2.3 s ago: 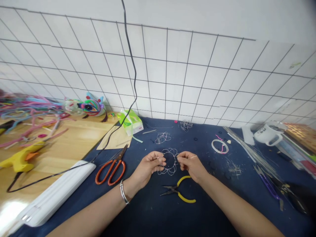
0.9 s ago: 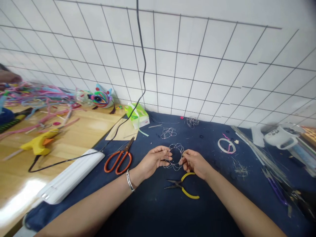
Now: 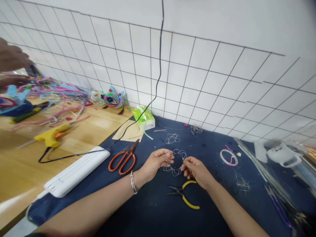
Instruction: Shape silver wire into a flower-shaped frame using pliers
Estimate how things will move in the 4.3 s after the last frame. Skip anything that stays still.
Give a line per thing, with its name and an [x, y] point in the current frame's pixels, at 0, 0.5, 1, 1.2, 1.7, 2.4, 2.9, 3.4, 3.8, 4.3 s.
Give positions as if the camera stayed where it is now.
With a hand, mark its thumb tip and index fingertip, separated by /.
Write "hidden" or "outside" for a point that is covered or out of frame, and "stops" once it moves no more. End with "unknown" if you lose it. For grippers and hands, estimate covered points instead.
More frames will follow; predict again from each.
silver wire flower frame: [177, 163] [176, 163] [175, 165] [175, 165] [177, 168] [178, 172] [178, 173] [180, 172] stops
left hand: [170, 154]/[172, 153] [172, 157]/[172, 154] [174, 159]/[173, 157] [174, 160]/[174, 158] [176, 164]/[176, 161] [177, 169]/[179, 166] [178, 170]/[179, 166] [178, 167]/[178, 164] stops
right hand: [187, 161]/[185, 164] [186, 164]/[185, 164] [193, 157]/[189, 155] [195, 155]/[191, 152] [192, 159]/[189, 162] [190, 162]/[188, 163] [193, 160]/[190, 161] [197, 158]/[194, 158] [193, 160]/[190, 162] [192, 163]/[189, 165]

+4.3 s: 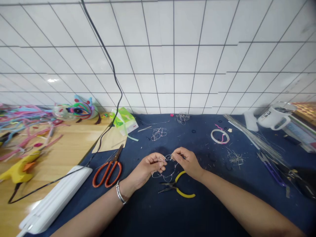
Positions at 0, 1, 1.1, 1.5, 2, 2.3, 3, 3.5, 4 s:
silver wire flower frame: [167, 168] [167, 169] [167, 169] [166, 169] [166, 169] [162, 170] [163, 164] [163, 162] [163, 166]
left hand: [164, 164]/[165, 160] [164, 164]/[165, 160] [164, 164]/[165, 160] [163, 165]/[164, 160] [162, 163]/[162, 160] [158, 159]/[163, 162] [154, 156]/[160, 156] [158, 161]/[159, 158] [161, 164]/[161, 160]

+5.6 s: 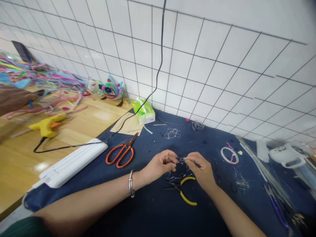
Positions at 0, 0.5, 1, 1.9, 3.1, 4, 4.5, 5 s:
yellow-handled pliers: [180, 189] [180, 189] [180, 189] [180, 189] [180, 189] [182, 185] [192, 177] [189, 165]
left hand: [176, 166]/[177, 159] [178, 170]/[179, 157] [178, 166]/[178, 158] [178, 168]/[178, 162] [177, 167]/[178, 161] [173, 161]/[173, 155] stops
right hand: [189, 161]/[185, 161] [190, 160]/[187, 160] [192, 158]/[189, 158] [188, 162]/[183, 162] [189, 161]/[188, 154] [186, 191]/[185, 183] [191, 186]/[190, 172] [190, 171]/[189, 159]

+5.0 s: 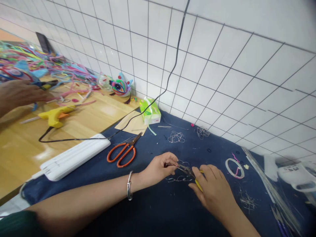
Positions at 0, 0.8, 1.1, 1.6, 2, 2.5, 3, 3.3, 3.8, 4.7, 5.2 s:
silver wire flower frame: [181, 172] [182, 172] [182, 173] [182, 174] [182, 175] [180, 175] [178, 175] [179, 176] [176, 180] stops
yellow-handled pliers: [193, 176] [193, 175] [193, 177] [193, 179] [193, 179] [194, 179] [196, 181] [195, 181] [193, 182] stops
left hand: [176, 168]/[177, 162] [177, 169]/[178, 165] [177, 170]/[179, 165] [178, 170]/[179, 168] [178, 171]/[179, 167] [176, 166]/[179, 171] [175, 167]/[179, 168] [176, 167]/[178, 169] [176, 166]/[175, 169] stops
right hand: [194, 182]/[193, 169] [194, 181]/[193, 169] [193, 183]/[193, 170] [192, 185]/[193, 172] [192, 184]/[193, 173] [193, 186]/[194, 173] [193, 188]/[194, 176] [193, 188]/[194, 176] stops

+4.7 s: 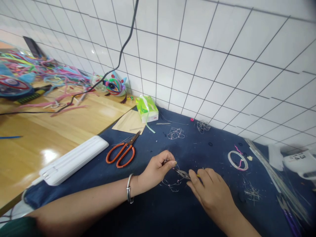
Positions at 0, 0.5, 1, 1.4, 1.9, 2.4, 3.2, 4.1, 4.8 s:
silver wire flower frame: [173, 178] [175, 177] [175, 176] [175, 176] [173, 178] [173, 176] [173, 175] [179, 168] [179, 171]
yellow-handled pliers: [192, 178] [192, 177] [193, 177] [192, 177] [192, 177] [192, 176] [194, 178] [195, 176] [199, 175]
right hand: [193, 183]/[190, 172] [193, 183]/[192, 172] [193, 182]/[192, 171] [193, 182]/[191, 171] [193, 181]/[191, 171] [193, 181]/[191, 170] [193, 181]/[190, 175] [195, 178]/[193, 171] [198, 178]/[197, 169]

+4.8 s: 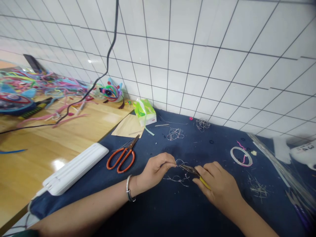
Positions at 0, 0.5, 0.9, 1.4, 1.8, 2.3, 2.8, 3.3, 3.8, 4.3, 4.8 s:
silver wire flower frame: [178, 172] [178, 174] [179, 178] stops
yellow-handled pliers: [198, 174] [199, 176] [198, 179] [198, 180] [197, 181] [197, 181] [198, 178] [200, 180] [197, 180] [196, 180] [195, 180]
left hand: [173, 164]/[177, 166] [174, 170]/[179, 171] [174, 171]/[179, 173] [175, 171]/[178, 174] [174, 172]/[178, 174] [174, 172]/[177, 174] [174, 167]/[176, 170] [174, 166]/[175, 168] [175, 169]/[175, 171] stops
right hand: [198, 178]/[197, 169] [199, 183]/[197, 172] [198, 185]/[195, 174] [198, 186]/[196, 177] [197, 186]/[194, 177] [198, 186]/[195, 178] [199, 185]/[196, 174] [200, 186]/[198, 174] [198, 185]/[196, 175] [197, 186]/[194, 176] [196, 185]/[193, 179]

